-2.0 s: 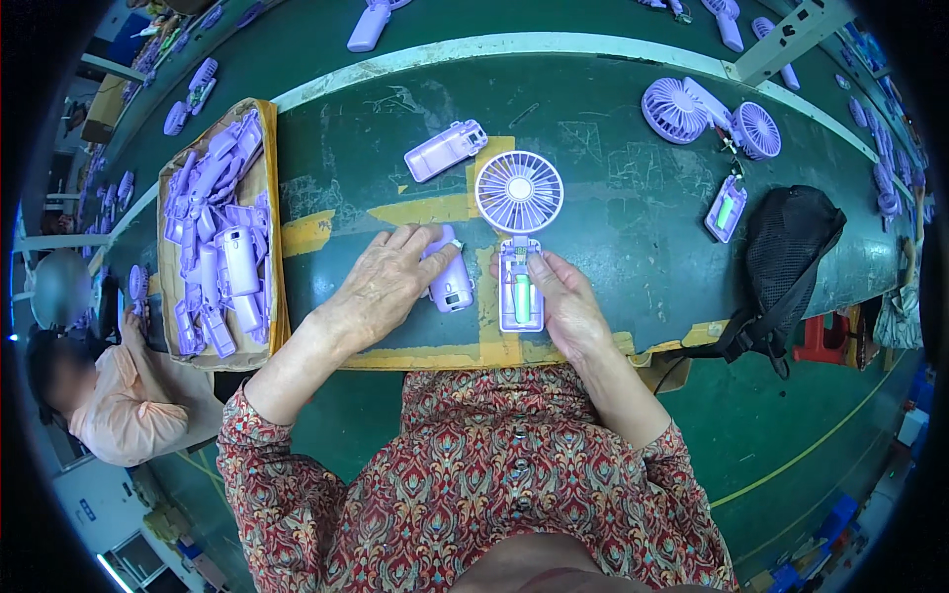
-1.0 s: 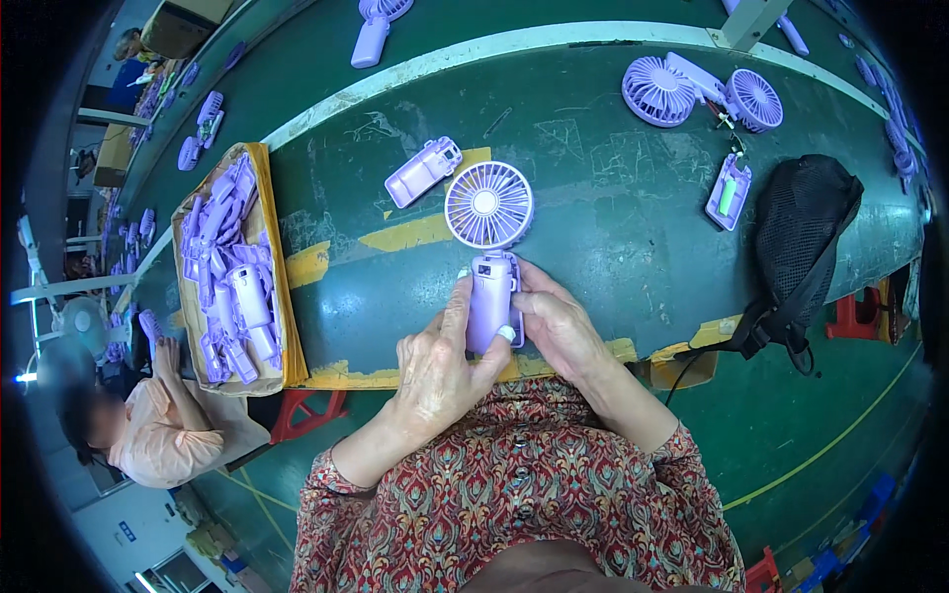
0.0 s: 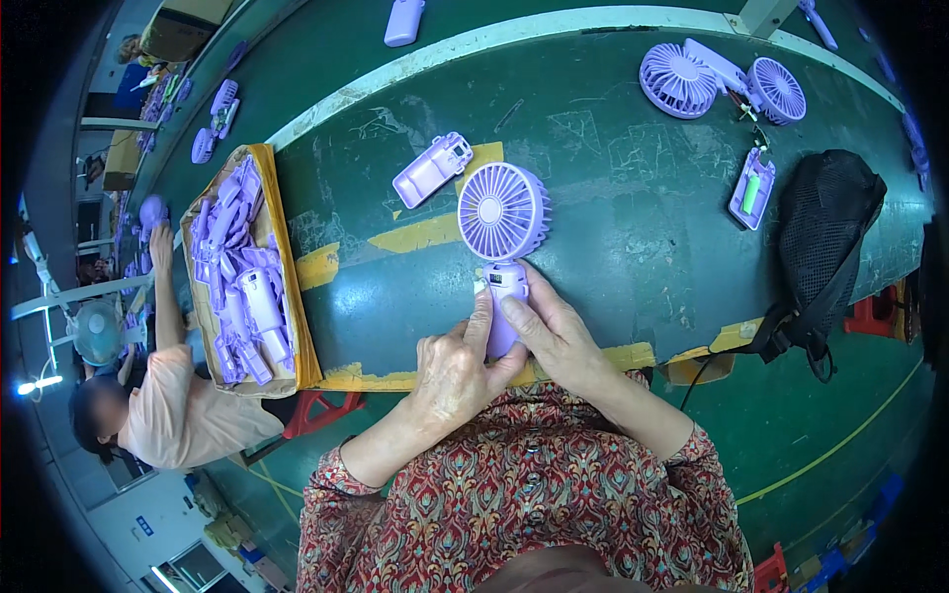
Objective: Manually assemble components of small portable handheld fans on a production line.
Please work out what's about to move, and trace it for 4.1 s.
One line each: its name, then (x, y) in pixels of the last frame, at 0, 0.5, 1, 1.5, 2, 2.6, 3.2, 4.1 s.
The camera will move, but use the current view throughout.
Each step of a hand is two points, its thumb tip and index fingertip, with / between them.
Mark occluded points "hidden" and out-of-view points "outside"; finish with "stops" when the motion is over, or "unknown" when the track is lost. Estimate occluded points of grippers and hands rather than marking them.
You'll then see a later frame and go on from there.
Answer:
purple handheld fan: (503, 245) (520, 249) (522, 239) (324, 30) (356, 4) stops
purple handle cover: (504, 308) (510, 314) (507, 308) (320, 53) (354, 35) stops
purple handle cover: (432, 170) (432, 170) (432, 170) (432, 170) (432, 148) (366, 148) stops
purple handheld fan: hidden hidden outside outside outside (472, 152) (401, 296) (388, 297)
left hand: (518, 347)/(480, 289) (525, 337)/(517, 321) (511, 319)/(514, 312) (336, 70)/(309, 57) (445, 173)/(432, 117) (472, 166)/(433, 123) (407, 303)/(374, 242) (381, 319)/(350, 212)
right hand: (508, 306)/(506, 260) (530, 294)/(515, 258) (519, 286)/(509, 252) (589, 4)/outside outside (480, 215)/(499, 134) (489, 195)/(479, 166) (587, 220)/(546, 245)

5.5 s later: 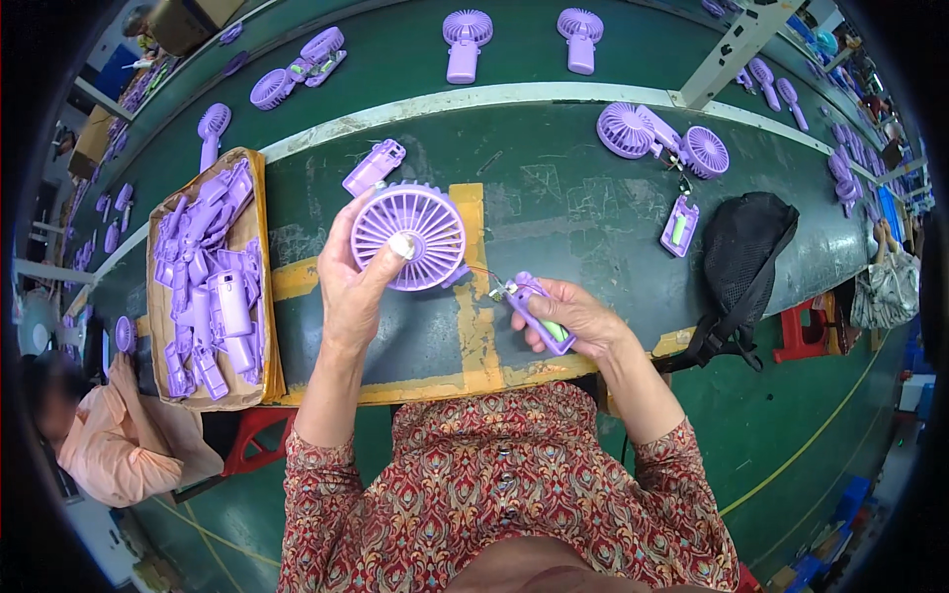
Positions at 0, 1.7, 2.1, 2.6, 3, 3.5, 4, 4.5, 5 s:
purple handle cover: (374, 168) (374, 168) (374, 168) (374, 168) (374, 168) (374, 168) (374, 168) (397, 188) (441, 287)
purple handheld fan: (412, 240) (503, 263) (502, 264) (501, 265) (498, 266) (497, 264) (506, 262) stops
left hand: (405, 242)/(379, 190) (484, 302)/(481, 291) (487, 299)/(481, 296) (487, 304)/(484, 297) (487, 312)/(503, 289) (488, 323)/(509, 296) (445, 283)/(453, 260) (391, 213)/(379, 180) (441, 321)/(415, 280)
right hand: (529, 297)/(514, 296) (523, 283)/(500, 293) (530, 277)/(504, 288) (523, 286)/(501, 295) (515, 302)/(496, 294) (509, 311)/(496, 293) (517, 286)/(497, 292) (518, 288)/(498, 287) (513, 284)/(494, 285)

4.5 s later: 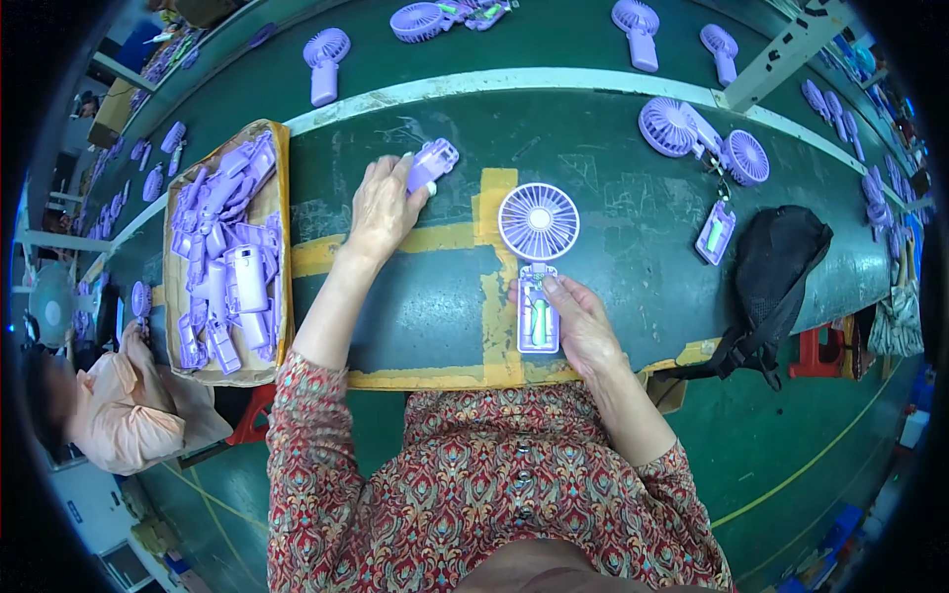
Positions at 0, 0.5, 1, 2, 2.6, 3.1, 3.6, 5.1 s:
purple handle cover: (427, 168) (465, 275) (524, 325) (524, 307) (529, 311) (535, 315) (388, 88) (415, 51)
purple handheld fan: (538, 255) (541, 248) (548, 248) (547, 247) (553, 254) (571, 256) (416, 51) (426, 26)
purple handheld fan: (423, 21) (423, 21) (423, 21) (423, 21) (423, 21) (423, 21) (423, 21) (471, 231)
left hand: (419, 192)/(408, 158) (464, 308)/(440, 264) (512, 364)/(492, 301) (520, 342)/(492, 289) (529, 337)/(502, 308) (534, 340)/(519, 317) (385, 111)/(371, 97) (474, 254)/(449, 216)
right hand: (546, 280)/(525, 277) (542, 277)/(521, 275) (540, 274)/(521, 275) (533, 316)/(515, 267) (538, 296)/(523, 273) (549, 297)/(535, 267) (548, 196)/(545, 185) (495, 313)/(494, 239)

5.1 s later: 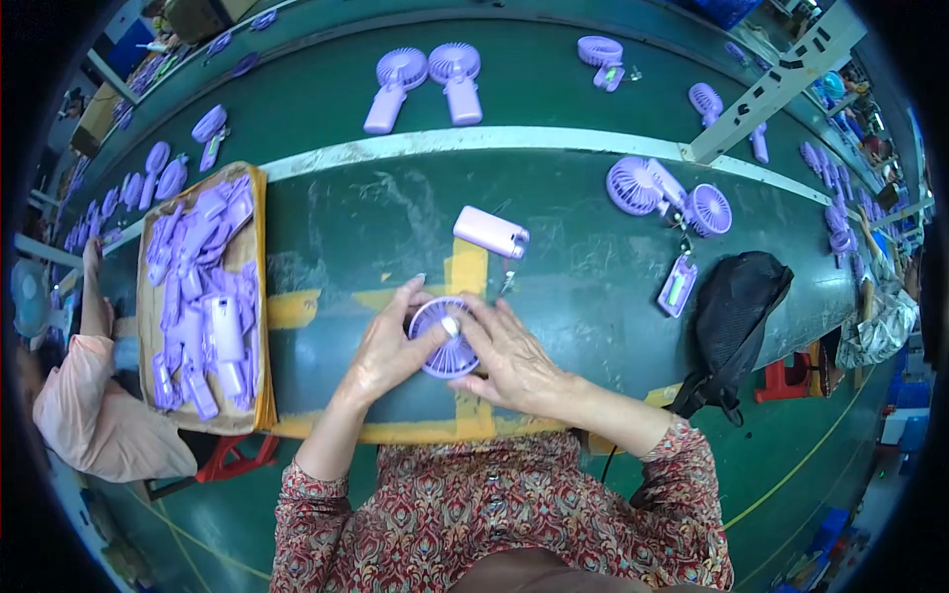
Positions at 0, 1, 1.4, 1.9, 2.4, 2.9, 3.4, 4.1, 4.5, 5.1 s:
purple handheld fan: (448, 335) (316, 372) (385, 413) (417, 400) (425, 376) (435, 385) (440, 386) (451, 388) (466, 364) (489, 344)
left hand: (442, 321)/(416, 280) (332, 318)/(318, 274) (380, 369)/(373, 296) (427, 333)/(416, 285) (433, 328)/(428, 282) (445, 348)/(441, 295) (446, 347)/(443, 301) (452, 336)/(453, 297) (455, 317)/(448, 277) (483, 376)/(488, 355)
right hand: (463, 376)/(461, 307) (483, 365)/(477, 344) (485, 345)/(471, 363) (471, 395)/(464, 393) (475, 385)/(467, 379) (484, 380)/(479, 376) (493, 377)/(485, 372) (477, 394)/(466, 400) (488, 363)/(477, 374) (494, 352)/(479, 348)

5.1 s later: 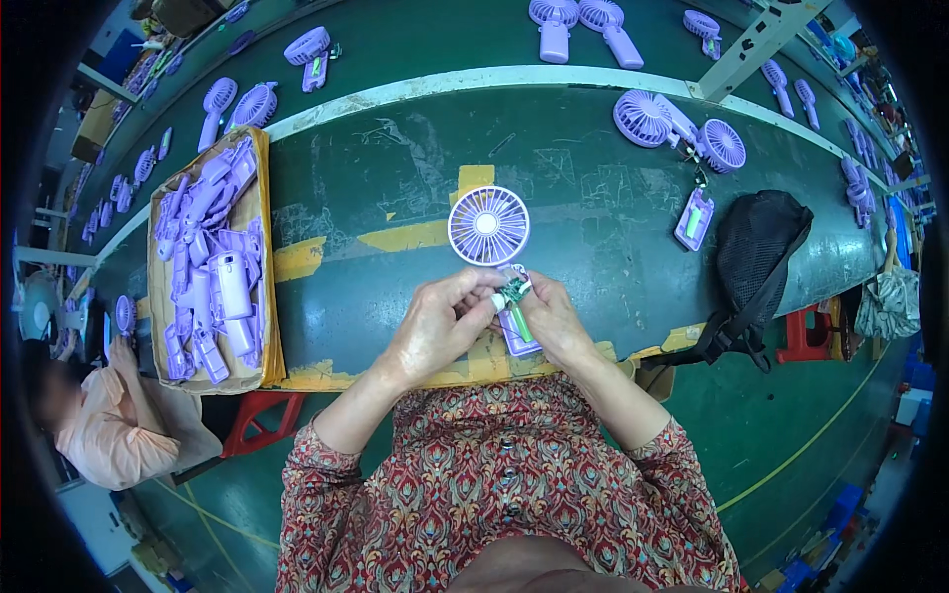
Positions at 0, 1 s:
left hand: (496, 307)/(502, 285) (483, 295)/(480, 291)
right hand: (509, 286)/(493, 282) (525, 270)/(499, 283)

